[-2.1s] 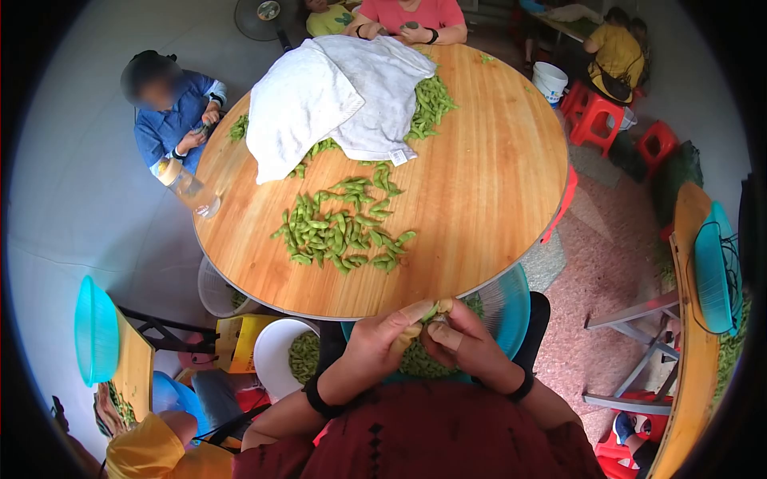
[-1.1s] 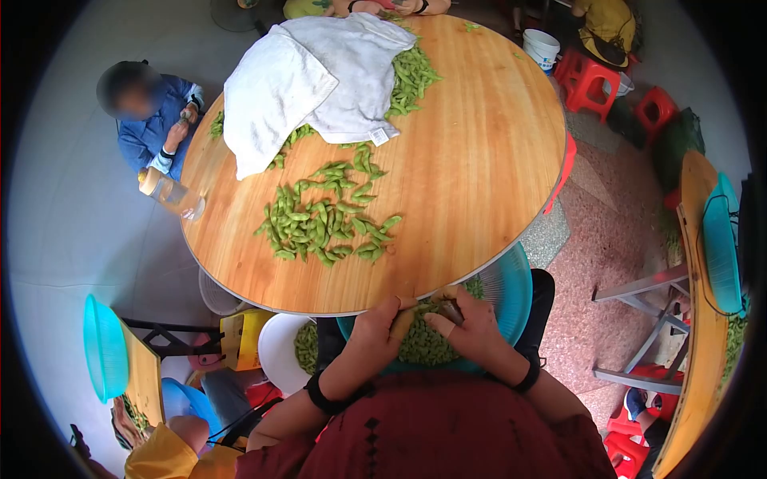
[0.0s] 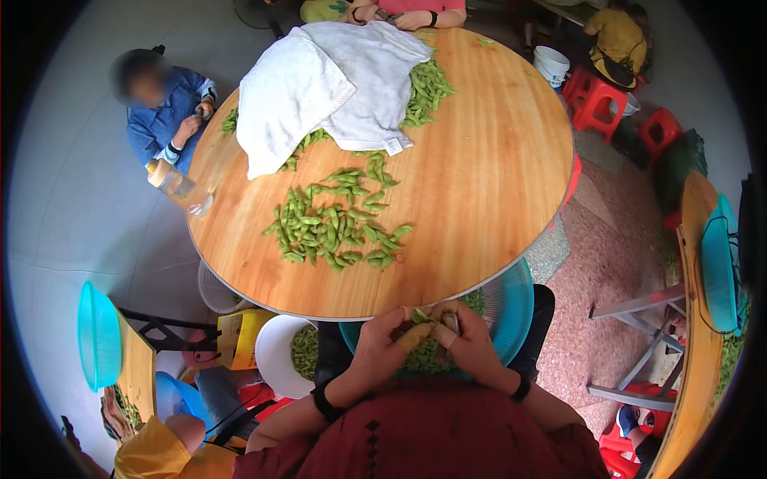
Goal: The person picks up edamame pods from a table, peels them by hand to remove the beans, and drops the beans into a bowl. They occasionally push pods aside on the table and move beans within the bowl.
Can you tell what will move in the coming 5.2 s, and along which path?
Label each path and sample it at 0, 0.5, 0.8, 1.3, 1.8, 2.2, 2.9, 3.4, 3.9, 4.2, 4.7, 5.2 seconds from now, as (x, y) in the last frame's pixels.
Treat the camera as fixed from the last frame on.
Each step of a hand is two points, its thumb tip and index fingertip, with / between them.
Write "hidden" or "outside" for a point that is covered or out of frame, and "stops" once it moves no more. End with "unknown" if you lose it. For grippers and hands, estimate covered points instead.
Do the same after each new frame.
green edamame pod: (423, 316) (417, 324) (417, 343) hidden hidden hidden hidden hidden hidden hidden hidden hidden
green edamame pod: hidden hidden hidden (337, 245) (356, 267) (391, 305) (408, 344) (411, 335) hidden hidden hidden hidden
left hand: (422, 333)/(423, 316) (411, 334)/(407, 325) (404, 367)/(402, 358) (333, 269)/(344, 256) (354, 274)/(360, 255) (384, 310)/(385, 297) (401, 350)/(404, 342) (404, 349)/(408, 341) (333, 348)/(316, 336) (356, 326)/(351, 310) (352, 327)/(334, 315) (383, 346)/(381, 333)
right hand: (435, 326)/(432, 320) (426, 335)/(425, 319) (424, 351)/(421, 347) (433, 349)/(437, 342) (393, 324)/(389, 316) (397, 319)/(394, 307) (417, 346)/(411, 351) (417, 340)/(410, 340) (459, 357)/(458, 353) (476, 363)/(472, 361) (466, 371)/(464, 369) (467, 380)/(469, 375)

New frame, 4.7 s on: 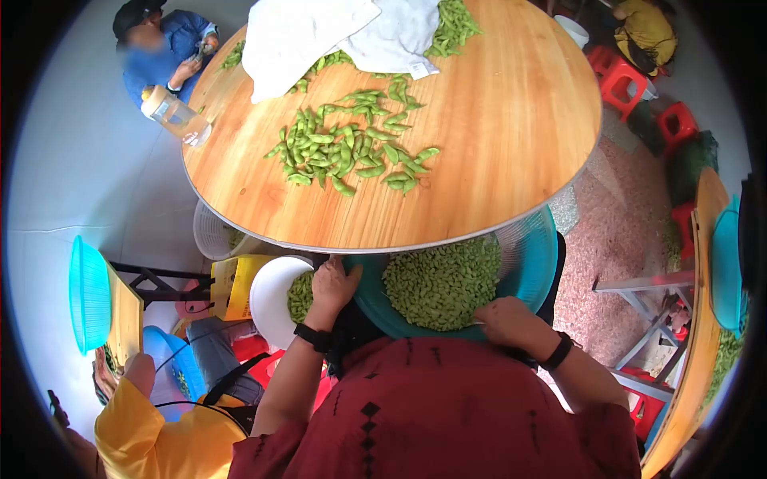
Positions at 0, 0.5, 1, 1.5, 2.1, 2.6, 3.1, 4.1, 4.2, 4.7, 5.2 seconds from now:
teal plastic basket: (451, 273) (465, 267) (465, 266) (464, 262) (469, 261) (480, 272) (475, 271) (466, 265) stops
green edamame pod: (427, 153) (427, 153) (427, 153) (427, 153) (436, 150) hidden hidden (442, 264) (446, 266) (438, 260) (445, 268)
left hand: (359, 268)/(339, 255) (393, 291)/(391, 276) (384, 290)/(383, 285) (415, 316)/(422, 298) (423, 164)/(436, 148) (401, 302)/(406, 295) (394, 269)/(395, 259) (427, 278)/(441, 251) (424, 283)/(443, 257) (424, 272)/(435, 247) (430, 270)/(446, 244)
right hand: (485, 324)/(482, 322) (485, 334)/(487, 329) (476, 325)/(482, 321) (465, 317)/(464, 305) (456, 302)/(456, 292) (491, 347)/(492, 343) (468, 336)/(476, 331) (449, 289)/(439, 273) (447, 291)/(435, 274) (446, 286)/(434, 273) (451, 284)/(436, 270)

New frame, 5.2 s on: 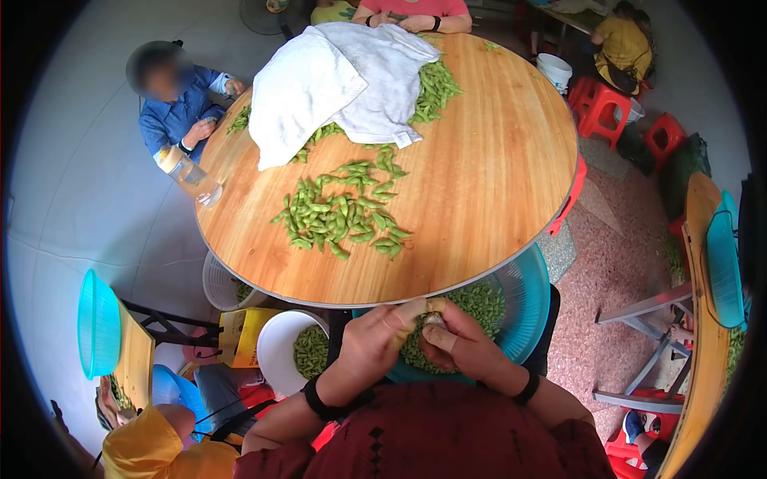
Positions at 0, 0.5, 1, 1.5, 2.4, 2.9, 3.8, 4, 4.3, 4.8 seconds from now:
green edamame pod: (422, 317) (418, 318) (421, 323) (385, 299) (393, 286) (394, 283) hidden hidden hidden hidden
left hand: (409, 320)/(419, 298) (410, 321)/(421, 313) (417, 335)/(421, 326) (394, 308)/(391, 302) (389, 298)/(393, 287) (389, 297)/(388, 292) (373, 272)/(365, 264) (381, 266)/(367, 261) (313, 306)/(301, 300) (352, 278)/(348, 267)
right hand: (426, 331)/(414, 320) (429, 326)/(414, 315) (427, 323)/(426, 315) (382, 289)/(388, 290) (398, 283)/(400, 281) (404, 274)/(407, 281) (427, 337)/(427, 332) (427, 347)/(428, 343) (434, 354)/(435, 344) (426, 339)/(419, 326)

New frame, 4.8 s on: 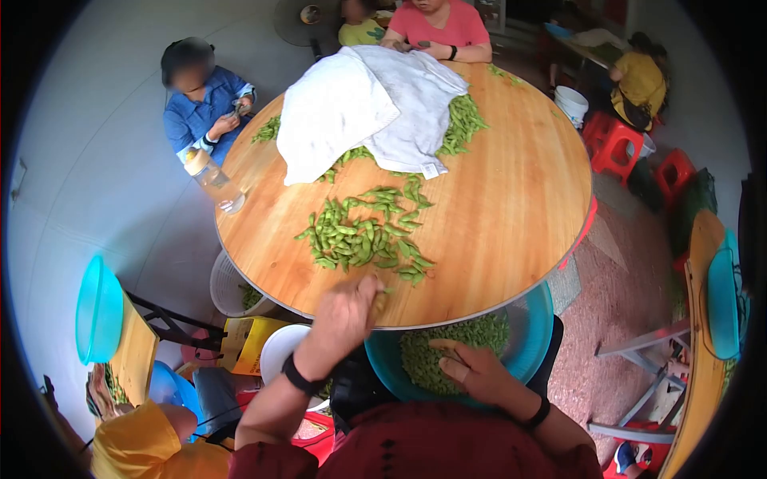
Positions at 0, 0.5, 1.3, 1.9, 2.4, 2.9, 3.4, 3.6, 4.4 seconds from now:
green edamame pod: (386, 291) (440, 328) (434, 336) (437, 338) (441, 338) (440, 342) (442, 347) (441, 353) hidden
left hand: (377, 301)/(374, 291) (427, 333)/(436, 315) (426, 343)/(439, 326) (426, 341)/(431, 328) (435, 346)/(439, 331) (431, 348)/(437, 345) (432, 357)/(438, 321) (436, 366)/(439, 324) (378, 373)/(384, 355)
right hand: (443, 362)/(435, 350) (446, 342)/(437, 336) (448, 341)/(433, 336) (442, 350)/(434, 342) (452, 348)/(442, 341) (450, 356)/(445, 348) (444, 357)/(451, 340) (442, 361)/(444, 349) (441, 363)/(444, 357)

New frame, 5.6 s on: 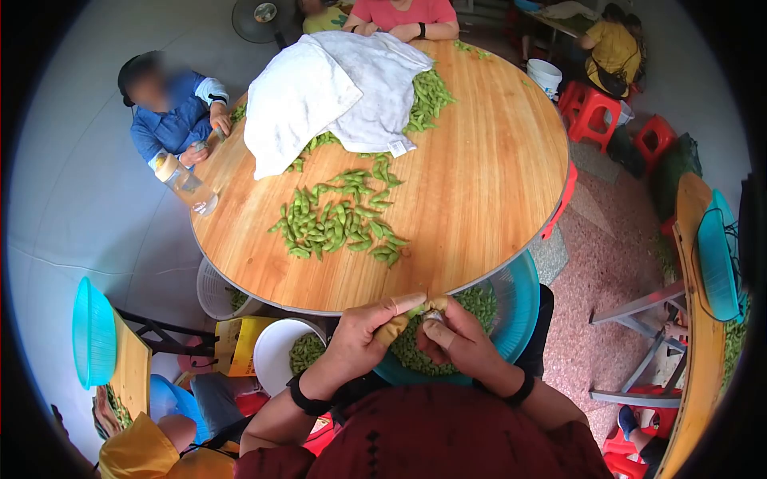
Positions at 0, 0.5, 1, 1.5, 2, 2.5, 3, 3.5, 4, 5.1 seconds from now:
green edamame pod: (417, 310) (419, 325) (420, 338) (425, 328) (428, 326) (427, 331) (425, 332) (358, 362) hidden hidden
left hand: (397, 320)/(422, 294) (408, 330)/(421, 314) (405, 340)/(415, 329) (419, 334)/(422, 323) (416, 327)/(423, 319) (422, 341)/(427, 331) (420, 341)/(417, 322) (352, 352)/(349, 345) (327, 367)/(320, 361) (397, 295)/(410, 275)
right hand: (429, 324)/(419, 314) (433, 336)/(417, 328) (434, 342)/(421, 340) (433, 340)/(425, 335) (440, 339)/(436, 325) (435, 333)/(436, 325) (435, 340)/(439, 331) (437, 352)/(435, 346) (438, 357)/(441, 351) (423, 298)/(414, 293)

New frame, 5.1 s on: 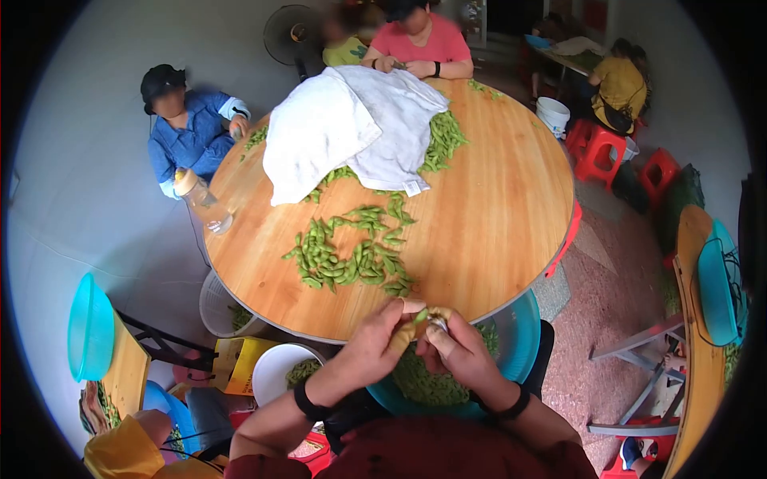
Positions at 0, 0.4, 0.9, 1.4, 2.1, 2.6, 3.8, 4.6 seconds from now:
green edamame pod: (422, 315) (425, 328) (434, 342) (435, 346) (436, 354) (429, 360) hidden hidden
green edamame pod: hidden hidden hidden hidden hidden hidden (407, 291) (427, 348)
left hand: (408, 327)/(421, 309) (416, 336)/(424, 314) (428, 349)/(433, 328) (425, 357)/(432, 337) (420, 360)/(429, 348) (424, 369)/(421, 348) (405, 309)/(409, 300) (416, 354)/(414, 349)
right hand: (432, 331)/(423, 327) (433, 339)/(429, 337) (438, 352)/(428, 345) (442, 350)/(430, 349) (440, 361)/(444, 349) (436, 367)/(440, 357) (440, 361)/(438, 350) (436, 362)/(437, 349)

